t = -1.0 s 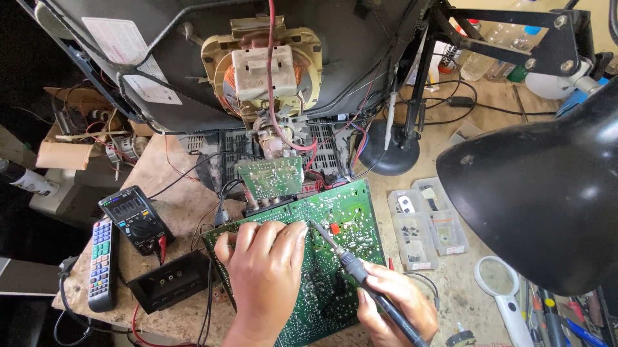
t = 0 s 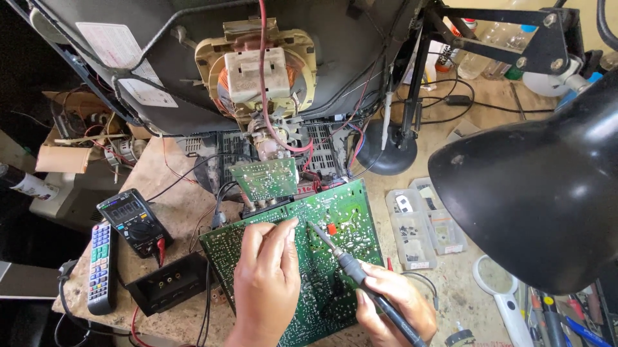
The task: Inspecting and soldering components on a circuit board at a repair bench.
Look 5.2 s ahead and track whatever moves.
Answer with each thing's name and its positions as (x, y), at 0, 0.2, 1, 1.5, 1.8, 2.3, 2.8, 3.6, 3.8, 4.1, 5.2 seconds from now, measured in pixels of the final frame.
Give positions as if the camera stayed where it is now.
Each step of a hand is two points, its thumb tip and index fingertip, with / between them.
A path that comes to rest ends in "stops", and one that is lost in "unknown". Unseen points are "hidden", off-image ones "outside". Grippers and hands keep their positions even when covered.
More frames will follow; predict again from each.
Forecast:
left hand: (289, 235)/(293, 219) (291, 234)/(292, 222) (288, 230)/(289, 221) (293, 230)/(295, 218) (297, 229)/(299, 218) (299, 228)/(296, 221) (300, 229)/(298, 220) (302, 227)/(300, 218) (302, 227)/(300, 219) (299, 227)/(297, 222) (305, 230)/(304, 224)

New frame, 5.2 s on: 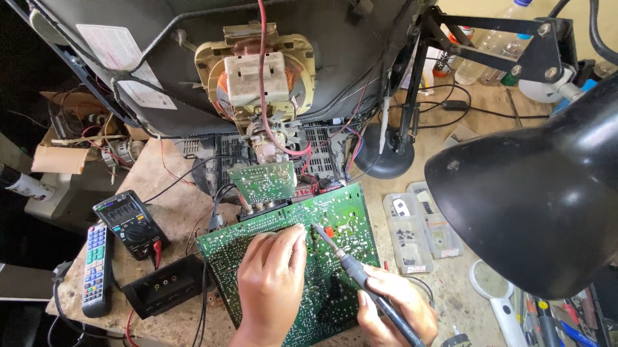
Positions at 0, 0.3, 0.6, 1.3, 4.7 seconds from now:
soldering iron: (364, 280) (364, 280) (365, 280) (364, 281) outside
left hand: (303, 233)/(301, 227) (301, 233)/(299, 227) (303, 234)/(302, 225) (301, 234)/(300, 226) (198, 346)/outside
right hand: (362, 290)/(371, 278) (361, 291)/(371, 279) (361, 291)/(370, 278) (361, 292)/(370, 279) (485, 321)/(510, 310)

